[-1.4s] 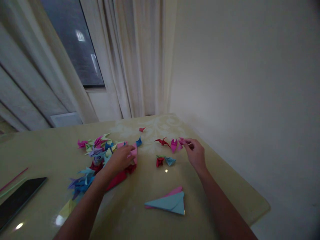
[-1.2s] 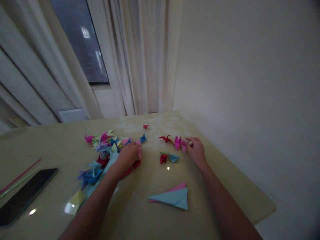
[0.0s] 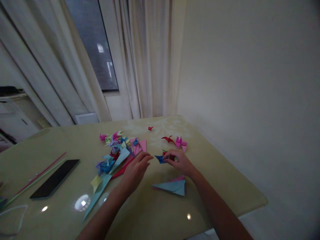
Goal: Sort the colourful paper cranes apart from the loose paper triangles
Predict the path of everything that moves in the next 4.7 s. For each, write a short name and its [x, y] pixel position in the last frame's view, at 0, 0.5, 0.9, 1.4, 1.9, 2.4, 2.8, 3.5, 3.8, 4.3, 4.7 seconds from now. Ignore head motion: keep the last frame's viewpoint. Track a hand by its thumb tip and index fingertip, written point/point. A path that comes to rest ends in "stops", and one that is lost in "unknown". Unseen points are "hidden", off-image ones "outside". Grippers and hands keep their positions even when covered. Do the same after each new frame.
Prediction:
blue paper tulip: [161, 159] [173, 158] stops
light blue paper triangle: [121, 159] [113, 159] [174, 178] [169, 183] stops
blue paper tulip: [135, 143] [135, 143] [135, 143] [135, 143] [135, 143] [140, 142] [172, 155] [187, 152] [182, 157] stops
magenta paper crane: [103, 137] [103, 137] [103, 137] [103, 137] [103, 137] [103, 137] [103, 137] [103, 137] [103, 137] [104, 137] [106, 127]
left hand: [145, 162]/[150, 159] [119, 158]/[119, 156] [164, 184]/[171, 179] [121, 151]/[125, 148] [119, 148]/[119, 148] [136, 143]/[139, 143] [166, 161]/[169, 162] [146, 152]/[146, 151] [122, 137]/[124, 136] [105, 138]/[105, 139] [107, 128]/[106, 127]
right hand: [165, 159]/[164, 159] [178, 155]/[177, 153] [177, 154]/[177, 155] [178, 153]/[177, 155] [177, 153]/[176, 156] [176, 154]/[175, 157] [171, 161]/[169, 161] [188, 149]/[188, 151] [183, 153]/[184, 154] stops

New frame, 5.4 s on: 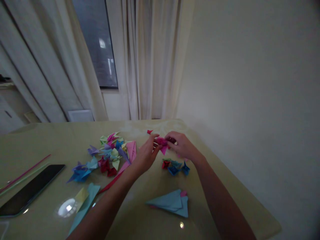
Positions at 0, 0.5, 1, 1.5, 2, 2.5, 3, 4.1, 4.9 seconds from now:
magenta paper crane: [162, 144] [177, 150] [174, 147] [173, 151] stops
purple paper triangle: [123, 155] [123, 155] [123, 155] [125, 159] [160, 178] [174, 193] [166, 203] [166, 206] [166, 206]
red paper tulip: [138, 167] [138, 167] [138, 167] [138, 167] [138, 167] [138, 167] [141, 163] [195, 169] [195, 169]
light blue paper crane: [93, 164] [93, 164] [93, 164] [93, 164] [93, 164] [93, 164] [93, 164] hidden [114, 139]
left hand: [160, 146]/[159, 137] [182, 180]/[180, 164] [149, 162]/[147, 157] [120, 154]/[124, 156] [171, 180]/[169, 167] [157, 197]/[168, 190] [134, 168]/[142, 159] [98, 161]/[104, 155] [104, 144]/[105, 145]
right hand: [168, 142]/[165, 142] [180, 150]/[180, 151] [178, 144]/[175, 140] [170, 142]/[168, 141] [152, 150]/[147, 143] [175, 187]/[171, 178] [179, 197]/[176, 196] [199, 169]/[199, 169] [199, 166]/[198, 167]

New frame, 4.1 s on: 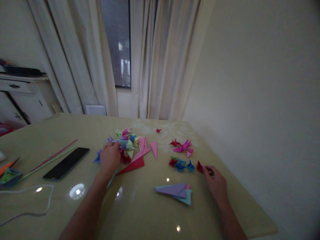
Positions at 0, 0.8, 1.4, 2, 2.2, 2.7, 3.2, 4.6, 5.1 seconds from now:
light blue paper crane: hidden [131, 132] [171, 147] [196, 150] stops
pink paper triangle: [138, 156] [138, 156] [138, 156] [144, 151] [143, 152] [165, 168] [174, 188] [179, 192] [179, 192]
left hand: [117, 149]/[120, 145] [124, 135]/[123, 136] [168, 157]/[168, 157] [135, 154]/[137, 156] [137, 155]/[137, 158] [152, 164]/[155, 165] [153, 177]/[156, 177] [156, 137]/[159, 130] [165, 136]/[164, 132]
right hand: [204, 168]/[203, 169] [205, 164]/[203, 166] [178, 150]/[175, 150] [201, 152]/[200, 156] [199, 150]/[200, 154] [177, 176]/[180, 160] [188, 187]/[179, 183] [179, 201]/[178, 192] [178, 198]/[180, 194]

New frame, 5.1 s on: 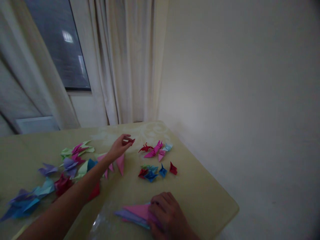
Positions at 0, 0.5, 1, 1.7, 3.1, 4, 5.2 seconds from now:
small red paper tulip: [131, 141] [135, 209] [160, 182] [159, 182] [158, 185] stops
purple paper crane: [48, 169] [48, 169] [48, 169] hidden [167, 156] [165, 158] [165, 158]
red paper triangle: [95, 191] [95, 191] [95, 191] [95, 191] [94, 187] [135, 222] outside
red paper tulip: [51, 200] [51, 200] [51, 200] [51, 200] [51, 200] [51, 200] [116, 212]
left hand: [132, 143]/[131, 138] [136, 211]/[143, 194] [70, 193]/[80, 188] unknown
right hand: [147, 219]/[150, 213] [142, 211]/[139, 207] [166, 183]/[162, 182] [163, 185]/[161, 181] [170, 149]/[172, 150] [156, 219]/[148, 219] [143, 225]/[134, 210]

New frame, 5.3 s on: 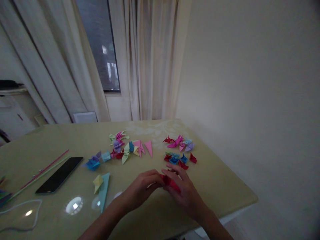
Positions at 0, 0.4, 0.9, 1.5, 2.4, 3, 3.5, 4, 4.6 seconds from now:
red paper tulip: [166, 180] [183, 163] [188, 156] [189, 152] stops
light blue paper crane: [106, 157] [106, 157] [108, 158] [154, 170] [182, 137] stops
light blue paper triangle: [104, 189] [104, 189] [104, 189] [104, 189] [104, 189] [103, 185] [130, 174] [175, 180] [169, 178]
left hand: [161, 184]/[164, 187] [133, 155]/[137, 153] [107, 154]/[106, 155] [154, 169]/[155, 171] [96, 160]/[89, 157] [106, 185]/[100, 189] [119, 190]/[121, 192] [155, 176]/[160, 174] [121, 156]/[123, 157]
right hand: [168, 184]/[163, 172] [181, 164]/[179, 160] [186, 163]/[184, 160] [156, 176]/[154, 163] [181, 138]/[180, 136] [161, 194]/[157, 193] [164, 197]/[161, 185] [185, 191]/[179, 186] [177, 188]/[174, 185]

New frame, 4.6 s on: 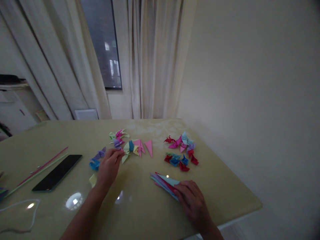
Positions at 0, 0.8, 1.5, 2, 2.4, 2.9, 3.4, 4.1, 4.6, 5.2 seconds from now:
pink paper tulip: [117, 152] [174, 163] [175, 171] [175, 171] [175, 171] [175, 171] [175, 171] [175, 171] [175, 171] hidden
pale green paper crane: [126, 152] [126, 152] [126, 152] [142, 155] [157, 159] [175, 141] [172, 144] stops
small pink paper triangle: [149, 147] [149, 147] [149, 147] [149, 147] [149, 147] [149, 147] [155, 149] [161, 166] [166, 181] [165, 181]
yellow folded paper piece: [136, 150] [136, 150] [136, 150] [136, 150] [136, 150] [136, 150] [136, 150] [137, 151] [137, 153] [159, 176]
left hand: [121, 155]/[124, 156] [145, 165]/[148, 163] [106, 153]/[104, 150] [138, 154]/[140, 155] [154, 153]/[156, 154] [151, 154]/[152, 149] [151, 155]/[153, 154] [140, 157]/[143, 150] [136, 157]/[137, 157] [154, 174]/[155, 176]
right hand: [179, 191]/[175, 188] [173, 163]/[171, 164] [178, 166]/[176, 167] [166, 165]/[166, 158] [156, 156]/[155, 157] [181, 140]/[181, 137] [176, 143]/[173, 143] [169, 168]/[161, 164] [174, 192]/[168, 183] [164, 175]/[159, 172]

